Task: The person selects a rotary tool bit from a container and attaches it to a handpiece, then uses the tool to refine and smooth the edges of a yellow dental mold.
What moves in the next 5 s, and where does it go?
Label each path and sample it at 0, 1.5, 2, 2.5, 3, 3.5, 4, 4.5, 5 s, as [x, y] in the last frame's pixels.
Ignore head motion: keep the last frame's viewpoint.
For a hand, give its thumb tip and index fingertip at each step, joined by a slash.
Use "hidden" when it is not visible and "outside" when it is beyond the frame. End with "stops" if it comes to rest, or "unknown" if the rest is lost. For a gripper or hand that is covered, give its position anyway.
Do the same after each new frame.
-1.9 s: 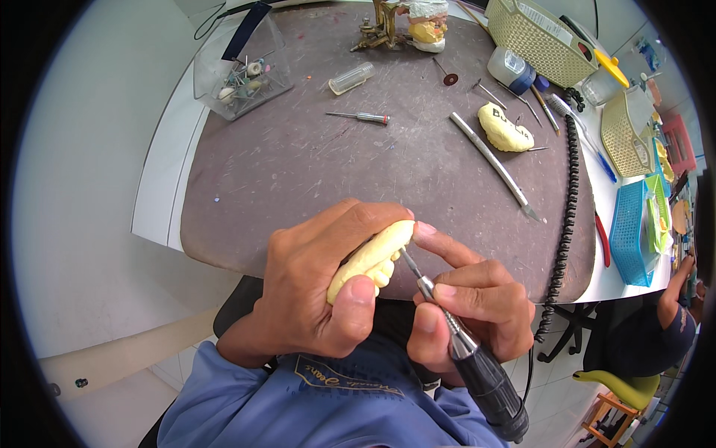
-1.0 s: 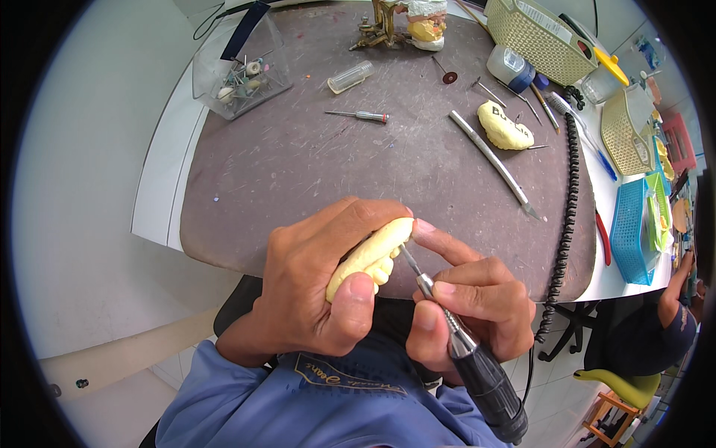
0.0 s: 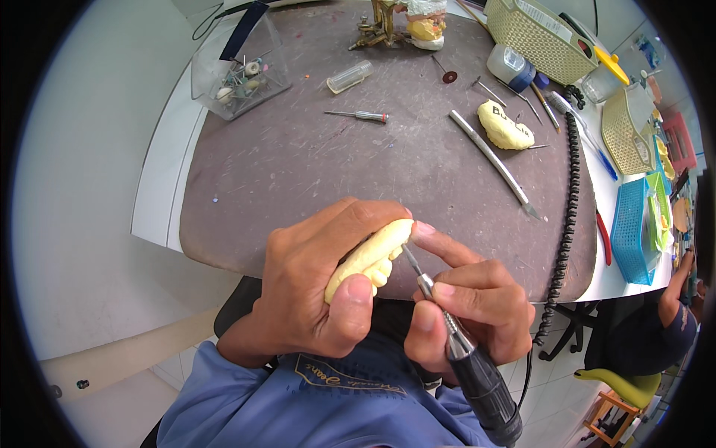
black and silver rotary handpiece: [467, 358] [462, 359] [462, 356] [451, 356] [455, 356] [464, 356] [462, 357] [468, 358] [473, 352]

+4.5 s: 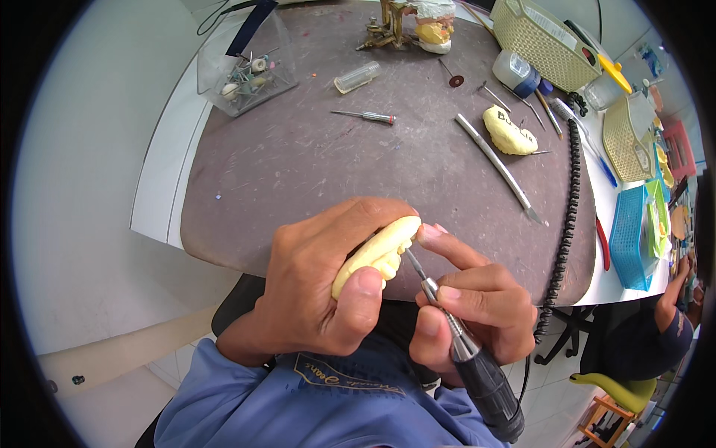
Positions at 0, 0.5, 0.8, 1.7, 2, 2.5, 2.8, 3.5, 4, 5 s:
left hand: [381, 264]/[405, 216] [404, 279]/[404, 205] [406, 284]/[405, 204] [396, 278]/[403, 208] [388, 270]/[407, 214] [385, 264]/[406, 215] [385, 263]/[405, 213] [371, 250]/[409, 230] [376, 252]/[404, 225] [376, 263]/[397, 216]
right hand: [393, 305]/[436, 294] [404, 293]/[446, 290] [399, 299]/[441, 294] stops

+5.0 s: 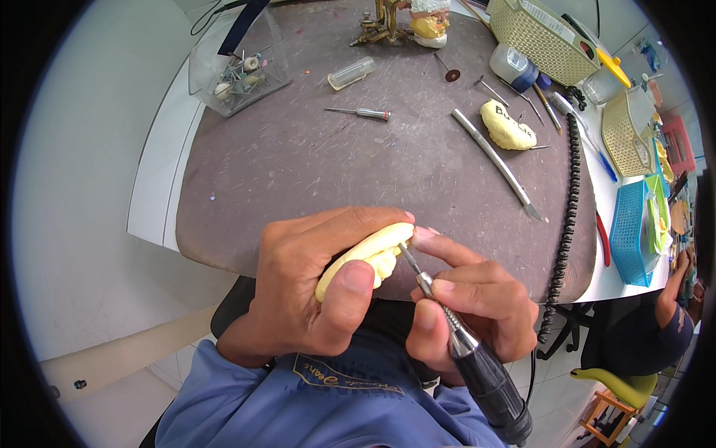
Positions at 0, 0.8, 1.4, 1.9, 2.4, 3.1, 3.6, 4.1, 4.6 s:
left hand: [372, 265]/[394, 215] [395, 290]/[394, 211] [395, 292]/[394, 211] [392, 293]/[393, 211] [362, 262]/[393, 218] [357, 241]/[402, 224] stops

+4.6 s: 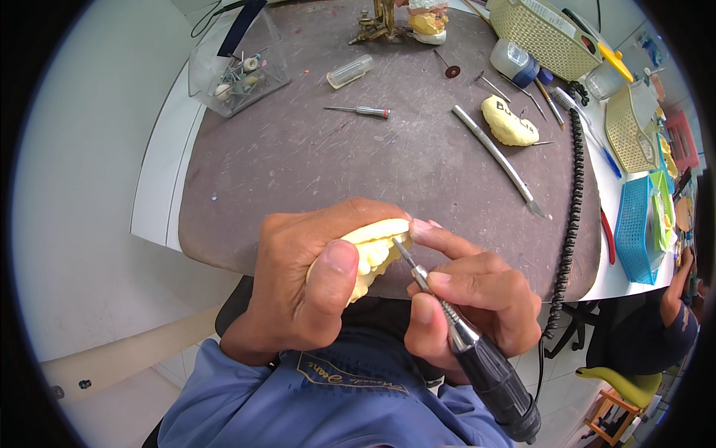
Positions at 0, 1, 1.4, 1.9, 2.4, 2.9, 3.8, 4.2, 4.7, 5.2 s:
left hand: [354, 237]/[405, 226] [355, 234]/[405, 224] [357, 238]/[402, 225] [374, 256]/[399, 222] [374, 256]/[397, 221] [367, 252]/[399, 225] [388, 276]/[395, 218] [387, 273]/[396, 219] [372, 256]/[398, 223] [368, 256]/[399, 225]

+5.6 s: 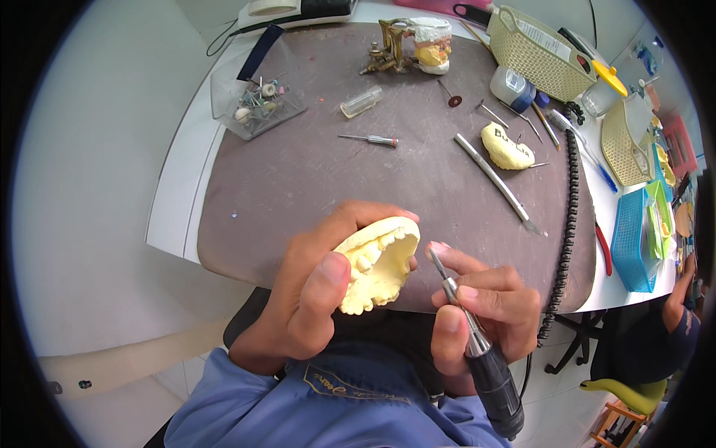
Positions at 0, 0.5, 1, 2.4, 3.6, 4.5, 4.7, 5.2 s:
yellow dental mold: [376, 264] [387, 267] [387, 269] [386, 270] [385, 276] stops
black and silver rotary handpiece: [482, 353] [470, 359] [473, 360] [468, 361] [475, 361] stops
left hand: [344, 256]/[400, 220] [381, 278]/[415, 208] [389, 288]/[422, 218] [382, 282]/[415, 224] [394, 298]/[422, 224] [392, 297]/[423, 225] [392, 298]/[422, 224] [397, 300]/[423, 223]
right hand: [422, 304]/[463, 292] [409, 307]/[451, 298] [408, 307]/[448, 301] [400, 305]/[436, 300] [409, 314]/[444, 307] stops

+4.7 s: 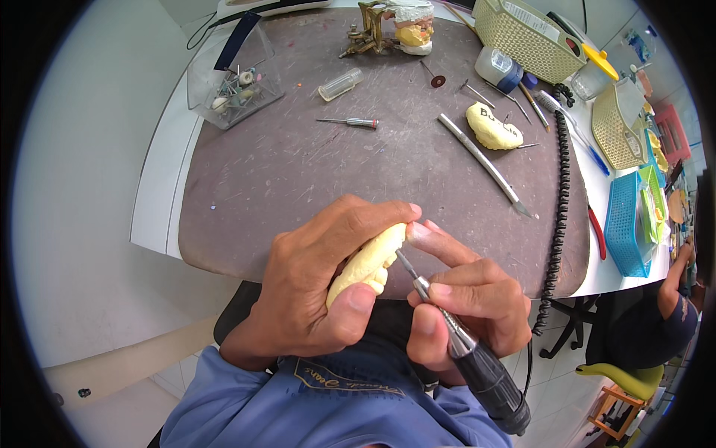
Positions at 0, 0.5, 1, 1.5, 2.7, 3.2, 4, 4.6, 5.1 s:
yellow dental mold: [368, 264] [368, 265] [367, 264] [367, 261] [363, 274] [359, 275] [346, 277] [343, 270] [349, 272]
black and silver rotary handpiece: [470, 353] [471, 352] [468, 352] [451, 352] [455, 349] [448, 349] [441, 347] [477, 345] [442, 335]
left hand: [375, 287]/[405, 207] [381, 289]/[406, 206] [378, 285]/[405, 205] [364, 280]/[391, 212] [349, 250]/[396, 229] [341, 250]/[393, 233] [314, 221]/[392, 230] [320, 185]/[394, 222] [335, 190]/[392, 232]
right hand: [394, 299]/[431, 297] [392, 301]/[431, 297] [390, 302]/[426, 296] [378, 294]/[415, 287] [379, 296]/[414, 286] [377, 303]/[411, 280] [371, 308]/[408, 283] [401, 295]/[463, 279] [376, 280]/[428, 272]

